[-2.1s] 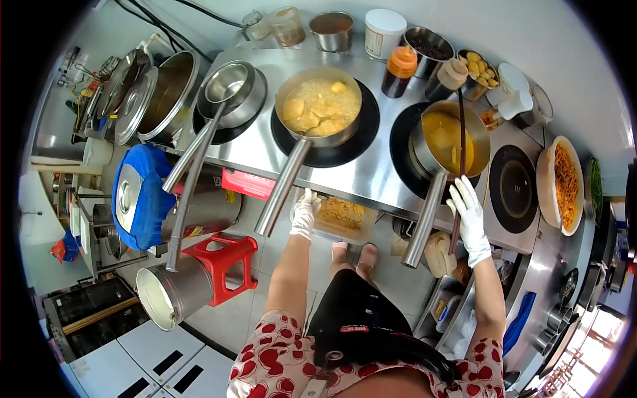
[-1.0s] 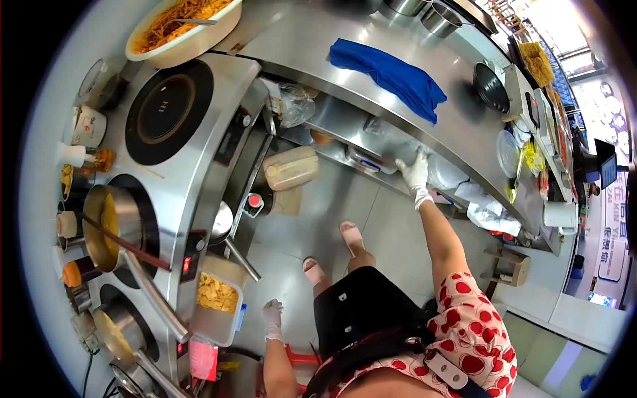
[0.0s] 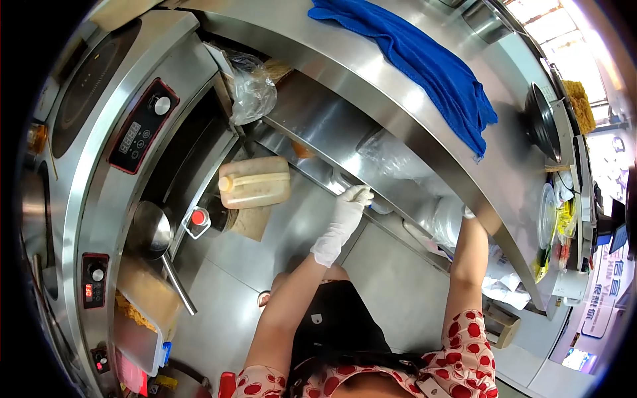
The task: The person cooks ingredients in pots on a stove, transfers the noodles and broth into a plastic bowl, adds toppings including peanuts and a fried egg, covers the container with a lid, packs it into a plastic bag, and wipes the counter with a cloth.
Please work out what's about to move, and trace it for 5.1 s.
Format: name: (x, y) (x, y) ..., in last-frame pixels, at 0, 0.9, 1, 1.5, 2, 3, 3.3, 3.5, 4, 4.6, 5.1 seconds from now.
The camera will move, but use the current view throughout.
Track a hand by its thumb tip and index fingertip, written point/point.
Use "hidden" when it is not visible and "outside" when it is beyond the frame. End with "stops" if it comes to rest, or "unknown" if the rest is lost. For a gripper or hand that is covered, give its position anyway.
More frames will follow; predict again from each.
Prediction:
clear plastic takeaway bowl: hidden (404, 226) (393, 225) (341, 198) (284, 160) (324, 148) (316, 169) (314, 176) (316, 182) (294, 151) outside
clear plastic takeaway bowl: hidden (414, 229) (403, 229) (354, 204) (316, 170) (377, 128) (377, 128) (377, 128) (377, 128) hidden hidden
round clear plastic lid: hidden hidden hidden hidden hidden (461, 226) (462, 227) (463, 227) (461, 224) (527, 203) (535, 199)
left hand: (366, 190)/(370, 186) (377, 232)/(384, 232) (362, 234)/(367, 232) (308, 220)/(317, 215) (265, 181)/(269, 179) (298, 176)/(308, 172) (289, 197)/(299, 193) (287, 202)/(297, 200) (288, 217)/(300, 215) (216, 296)/(248, 304) unknown
right hand: (445, 149)/(438, 149) (406, 250)/(437, 221) (393, 249)/(428, 219) (341, 230)/(390, 192) (312, 188)/(349, 159) (474, 197)/(477, 195) (477, 197)/(482, 192) (474, 198)/(475, 192) (480, 206)/(488, 201) (541, 226)/(542, 225) (450, 48)/(453, 33)

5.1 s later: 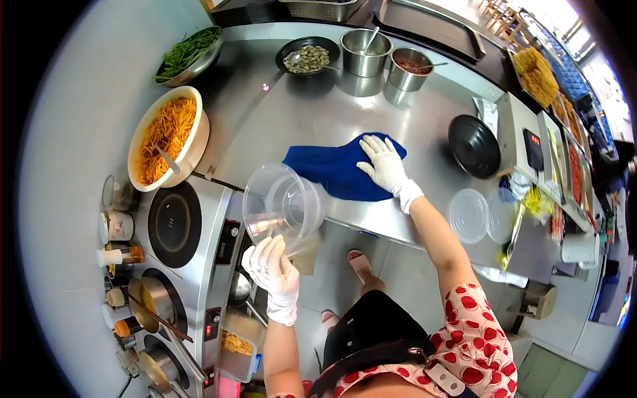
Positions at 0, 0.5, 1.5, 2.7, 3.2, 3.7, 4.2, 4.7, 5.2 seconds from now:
steel saucepan with long handle: (158, 366) (158, 366) (158, 366) (162, 366) (158, 369) (155, 372) (173, 327) (290, 209) (312, 124)
pair of long brown chopsticks: (161, 319) (161, 319) (161, 319) (144, 390) (137, 379) outside (200, 369) (403, 223) (448, 160)
clear plastic takeaway bowl: (283, 207) (357, 136) hidden (374, 146) stops
blue cloth: (344, 167) (357, 160) stops
cooked noodles with tofu skin: hidden hidden (157, 373) (157, 373) (156, 377) (153, 381) (166, 348) (277, 232) (319, 128)
left hand: (277, 248)/(281, 240) (354, 169)/(361, 150) outside outside/(193, 397) outside outside outside (331, 374)/(324, 358) (302, 277)/(295, 263)
right hand: (360, 161)/(363, 141) (384, 190)/(377, 174) (162, 325)/(143, 332) outside/(147, 396) (135, 382)/(135, 383) outside (184, 373)/(179, 365) (435, 214)/(424, 214) (481, 157)/(472, 156)

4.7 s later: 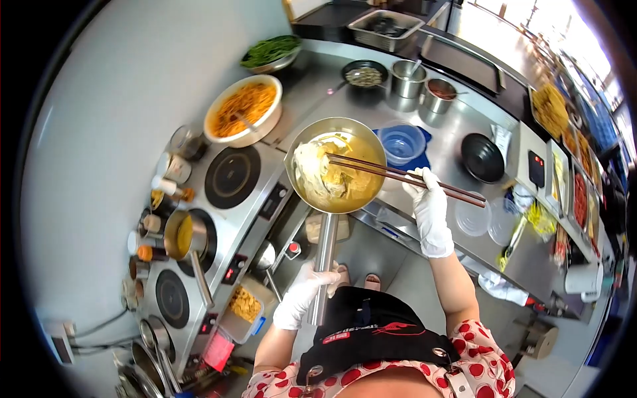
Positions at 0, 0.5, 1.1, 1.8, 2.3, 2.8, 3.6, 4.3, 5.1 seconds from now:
steel saucepan with long handle: (336, 166) (362, 111) (367, 93) (373, 99) (373, 100) (373, 102) (371, 103) (373, 105) (379, 108)
pair of long brown chopsticks: (408, 178) (447, 147) (474, 156) (470, 146) (485, 130) (487, 118) (457, 120) (455, 133) (462, 141)
cooked noodles with tofu skin: (326, 171) (364, 122) (394, 123) (396, 133) (402, 139) stops
left hand: (338, 277)/(335, 268) (337, 194)/(334, 190) (339, 159)/(335, 154) (351, 163)/(347, 158) (351, 163)/(346, 158) (348, 163)/(342, 156) (345, 164)/(339, 156) (347, 166)/(342, 159) (351, 167)/(343, 156)
right hand: (428, 171)/(421, 171) (469, 148)/(462, 147) (493, 159)/(487, 158) (453, 136)/(453, 136) (461, 123)/(462, 122) (464, 113)/(464, 114) (443, 113)/(443, 107) (441, 128)/(442, 123) (444, 136)/(443, 128)

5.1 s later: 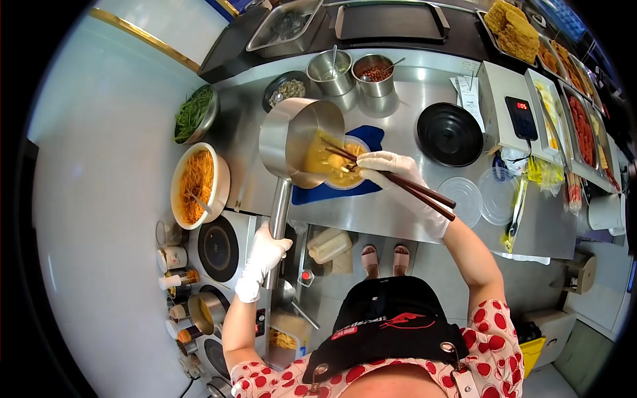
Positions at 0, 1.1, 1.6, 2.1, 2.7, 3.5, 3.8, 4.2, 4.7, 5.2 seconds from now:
steel saucepan with long handle: (302, 142) (312, 142) (315, 146) (312, 144) (258, 181) (195, 334) (207, 375) (215, 369) stops
pair of long brown chopsticks: (391, 177) (397, 188) (395, 132) (438, 161) (407, 198) (210, 274) (201, 335) (216, 318) (205, 316) (205, 316)
left hand: (289, 241)/(280, 228) (285, 242)/(271, 225) (284, 249)/(272, 237) (280, 249)/(265, 236) (284, 283)/(286, 274) (237, 391)/(237, 381) outside/(237, 394) (238, 386)/(240, 386) outside/(258, 391) outside
right hand: (368, 175)/(363, 164) (377, 188)/(373, 179) (366, 140)/(369, 140) (410, 157)/(410, 154) (390, 200)/(388, 189) (220, 262)/(212, 267) (198, 343)/(192, 341) (218, 326)/(209, 326) (196, 343)/(185, 340) outside

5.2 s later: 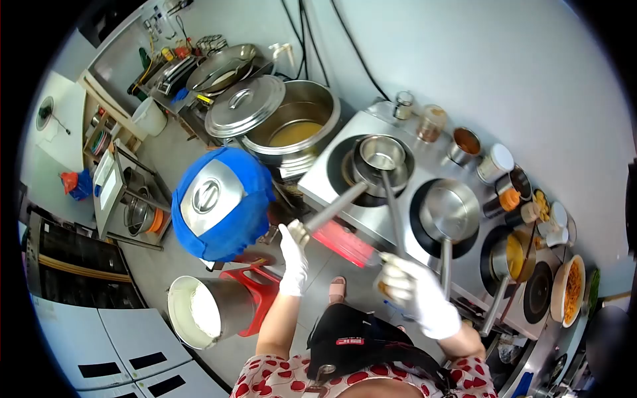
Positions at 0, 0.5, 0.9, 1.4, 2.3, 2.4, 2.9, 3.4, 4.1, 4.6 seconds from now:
long-handled steel ladle: (393, 209) (323, 123) (296, 132) (300, 124) (301, 128) (305, 127) (357, 147) (494, 351) outside outside
left hand: (279, 225)/(295, 220) (263, 254)/(271, 255) (260, 273)/(266, 274) (266, 273)/(272, 274) (271, 275)/(276, 277) (273, 273)/(279, 275) (289, 261)/(292, 266) (322, 285)/(318, 284) (373, 339)/(368, 336) (369, 343)/(364, 340)
right hand: (396, 261)/(389, 262) (335, 143)/(338, 145) (299, 133)/(301, 134) (306, 132)/(305, 133) (306, 129)/(307, 129) (313, 127)/(314, 129) (396, 176)/(382, 174) (484, 395)/(477, 394) outside outside

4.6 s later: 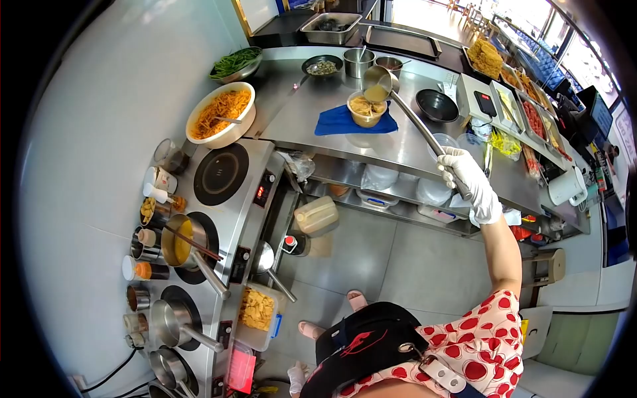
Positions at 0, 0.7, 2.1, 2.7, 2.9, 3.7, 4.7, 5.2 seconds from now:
long-handled steel ladle: (416, 123) (415, 123) (145, 378) outside outside outside hidden hidden
left hand: (301, 361)/(303, 363) (300, 358)/(305, 360) outside outside outside (273, 383)/(280, 381) (321, 112)/(323, 113) (378, 69)/(377, 71)
right hand: (440, 159)/(437, 156) (441, 166)/(435, 156) (175, 388)/(175, 381) outside outside (205, 386)/(217, 392) (406, 122)/(402, 129) (414, 60)/(413, 65)

